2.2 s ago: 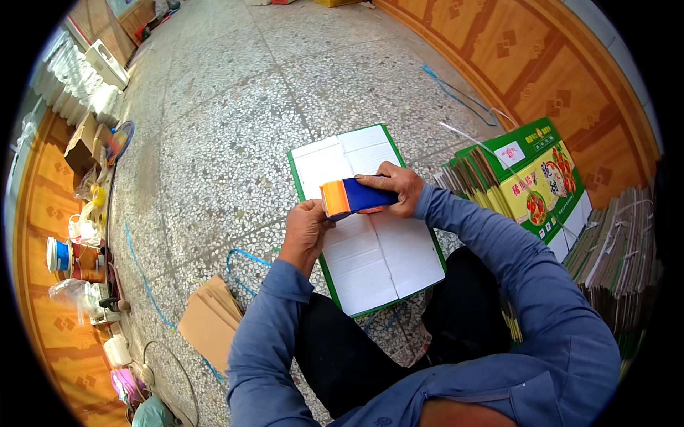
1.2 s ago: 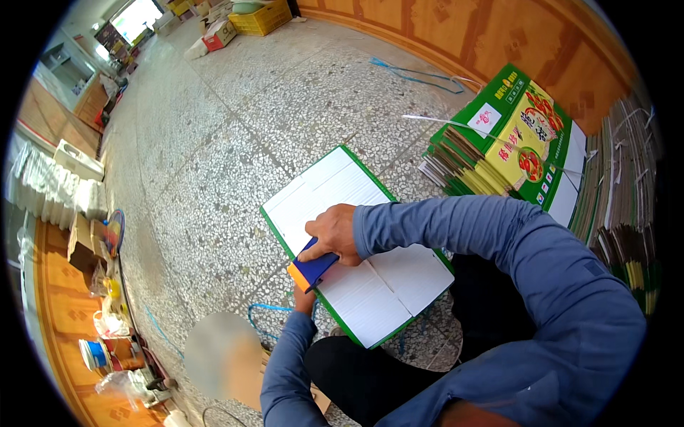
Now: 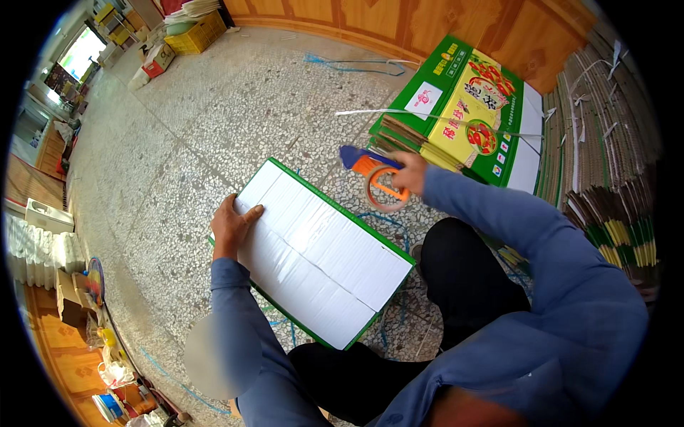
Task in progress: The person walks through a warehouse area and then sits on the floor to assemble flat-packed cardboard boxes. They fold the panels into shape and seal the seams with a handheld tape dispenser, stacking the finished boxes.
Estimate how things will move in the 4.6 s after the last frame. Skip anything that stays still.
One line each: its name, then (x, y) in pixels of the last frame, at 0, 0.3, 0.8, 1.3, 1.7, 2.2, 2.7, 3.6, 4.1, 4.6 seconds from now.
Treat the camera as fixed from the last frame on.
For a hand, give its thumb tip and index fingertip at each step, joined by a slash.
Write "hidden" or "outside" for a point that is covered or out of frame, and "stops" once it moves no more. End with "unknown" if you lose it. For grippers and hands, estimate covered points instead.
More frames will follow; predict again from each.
blue and orange tape dispenser: (374, 174) (384, 276) (336, 181) (285, 289) (289, 284) (294, 278) (289, 288) (384, 212) (390, 220) hidden
green printed cardboard box: (312, 254) (310, 259) (318, 268) (317, 270) (309, 285) (309, 285) (309, 285) (321, 270) (320, 269) (303, 262)
left hand: (259, 209)/(233, 197) (253, 212)/(228, 208) (247, 299)/(240, 314) (236, 304)/(251, 313) (238, 298)/(275, 299) (214, 315)/(227, 320) (241, 321)/(250, 328) (227, 301)/(240, 305) (225, 302)/(236, 301) (212, 299)/(226, 285)
right hand: (393, 182)/(384, 162) (401, 286)/(396, 260) (359, 181)/(339, 165) (308, 284)/(274, 277) (315, 276)/(280, 276) (318, 277)/(284, 267) (318, 277)/(278, 280) (410, 198)/(375, 206) (398, 210)/(391, 209) (356, 187)/(359, 182)

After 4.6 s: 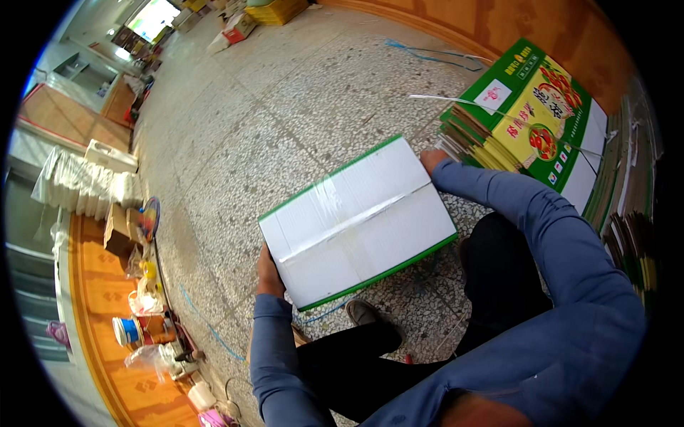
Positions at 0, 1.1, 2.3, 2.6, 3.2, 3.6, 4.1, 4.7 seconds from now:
blue and orange tape dispenser: hidden (418, 175) (435, 185) (438, 179) (439, 167) (441, 160) (432, 158) (519, 206)
green printed cardboard box: (357, 222) (332, 235) (332, 235) (332, 235) (332, 235) (332, 235) (328, 235) (290, 200)
brown cardboard sheet: hidden (280, 362) (275, 363) (264, 372) (301, 254) (320, 235) (350, 238) hidden
left hand: (265, 241)/(281, 231) (319, 357)/(306, 367) (299, 380)/(303, 383) (278, 393)/(281, 393) (223, 284)/(226, 272) (249, 238)/(253, 232) (361, 283)/(352, 267) (294, 210)/(286, 209)
right hand: (420, 167)/(424, 163) (433, 171)/(426, 152) (447, 179)/(442, 160) (447, 177)/(446, 160) (450, 172)/(447, 151) (452, 170)/(449, 148) (443, 169)/(441, 153) (523, 217)/(528, 203)

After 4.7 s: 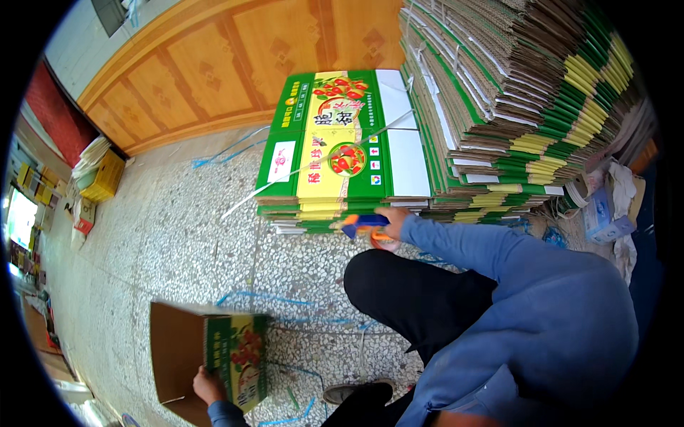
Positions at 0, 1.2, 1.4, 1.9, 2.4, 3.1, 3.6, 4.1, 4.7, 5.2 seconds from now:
blue and orange tape dispenser: (367, 227) (419, 259) (419, 259) (419, 259) (419, 259) (419, 259) hidden hidden hidden hidden
green printed cardboard box: (208, 361) (172, 355) stops
green printed cardboard box: (342, 137) (346, 142) (348, 139) (343, 139) (343, 139) (311, 191) (262, 266) (269, 349) (263, 308) (275, 327)
left hand: (214, 370)/(208, 372) (265, 197)/(255, 194) (271, 203)/(260, 201) (259, 178)/(260, 186) (261, 195)/(255, 196) (239, 298)/(240, 298) (267, 342)/(269, 342) (220, 336)/(224, 331) (237, 310)/(243, 317) (290, 407)/(284, 406)
right hand: (380, 229)/(375, 214) (422, 223)/(428, 203) (416, 215)/(431, 196) (404, 220)/(412, 193) (405, 219)/(417, 192) (406, 221)/(413, 214) (295, 260)/(300, 250) (356, 382)/(343, 362) (279, 309)/(272, 295) (269, 230)/(270, 225)

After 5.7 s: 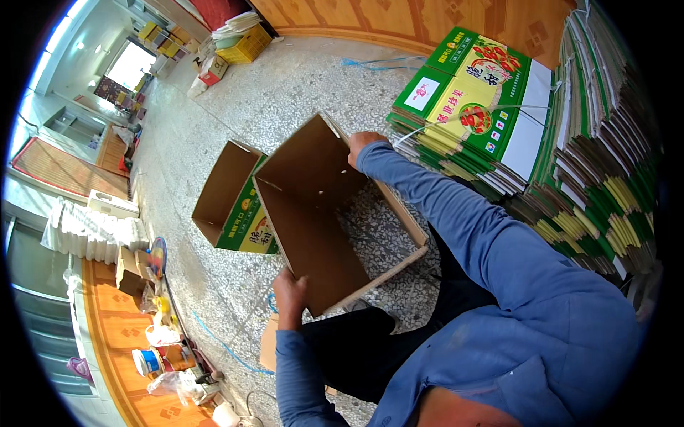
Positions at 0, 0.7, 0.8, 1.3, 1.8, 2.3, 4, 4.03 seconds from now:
green printed cardboard box: (333, 213) (337, 207) (337, 208) (346, 204) (335, 221) (348, 215) (352, 204) (352, 205)
left hand: (305, 277)/(301, 271) (368, 227)/(360, 231) (359, 213)/(346, 207) (323, 164)/(319, 168) (230, 239)/(237, 231) (341, 211)/(319, 204) stops
right hand: (354, 153)/(359, 149) (361, 150)/(364, 147) (361, 152)/(363, 149) (366, 149)/(368, 146) (335, 187)/(335, 170) (341, 194)/(338, 177) (488, 238)/(491, 231) (489, 238)/(491, 231)

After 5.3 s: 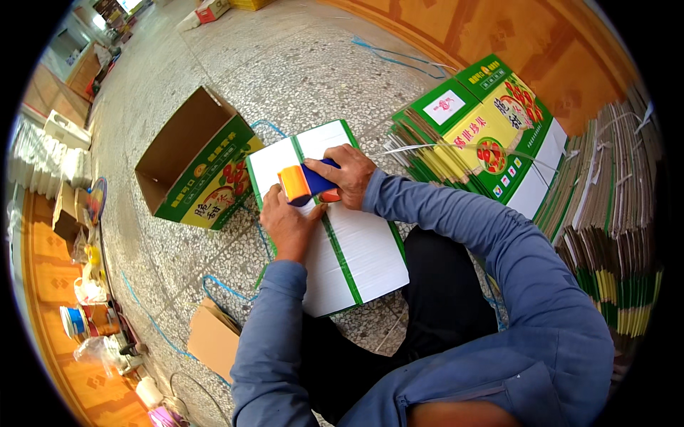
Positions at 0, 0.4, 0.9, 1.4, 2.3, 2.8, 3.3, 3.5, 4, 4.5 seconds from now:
blue and orange tape dispenser: (310, 181) (312, 189) (308, 191) (311, 187) (303, 206) (301, 208) (299, 208) (330, 192) (436, 156) (398, 171)
left hand: (322, 209)/(294, 191) (280, 198)/(287, 191) (266, 190)/(292, 188) (279, 189)/(295, 188) (277, 233)/(285, 235) (292, 148)/(277, 137) (305, 160)/(286, 137) (305, 158)/(286, 138) (307, 157)/(287, 137) (304, 152)/(284, 137)
right hand: (326, 191)/(308, 159) (331, 200)/(304, 172) (330, 200)/(299, 175) (338, 193)/(301, 172) (331, 202)/(292, 196) (331, 208)/(292, 199) (331, 209)/(292, 201) (360, 189)/(321, 185) (461, 155)/(428, 150) (416, 193)/(411, 170)

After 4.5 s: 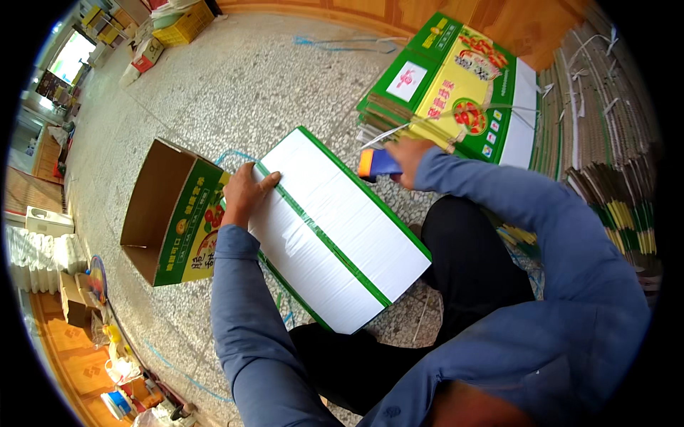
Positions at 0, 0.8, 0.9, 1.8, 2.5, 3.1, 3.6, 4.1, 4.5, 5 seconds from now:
blue and orange tape dispenser: (379, 163) (361, 167) (351, 165) (292, 264) (291, 265) (282, 274) (281, 275) (423, 194) (468, 175) hidden
green printed cardboard box: (326, 232) (303, 241) (309, 252) (302, 266) (302, 266) (318, 247) stops
left hand: (278, 175)/(252, 166) (231, 252)/(215, 259) (237, 276)/(224, 284) (225, 282)/(244, 281) (238, 279)/(248, 283) (239, 286)/(244, 290) (219, 270)/(229, 272) (222, 267)/(226, 271) (221, 269)/(226, 268) (218, 272)/(234, 268)
right hand: (405, 181)/(393, 158) (376, 175)/(369, 158) (367, 170)/(358, 149) (313, 272)/(282, 246) (324, 264)/(281, 250) (311, 268)/(271, 256) (311, 277)/(276, 265) (453, 190)/(412, 190) (489, 174)/(460, 171) (393, 227)/(392, 216)

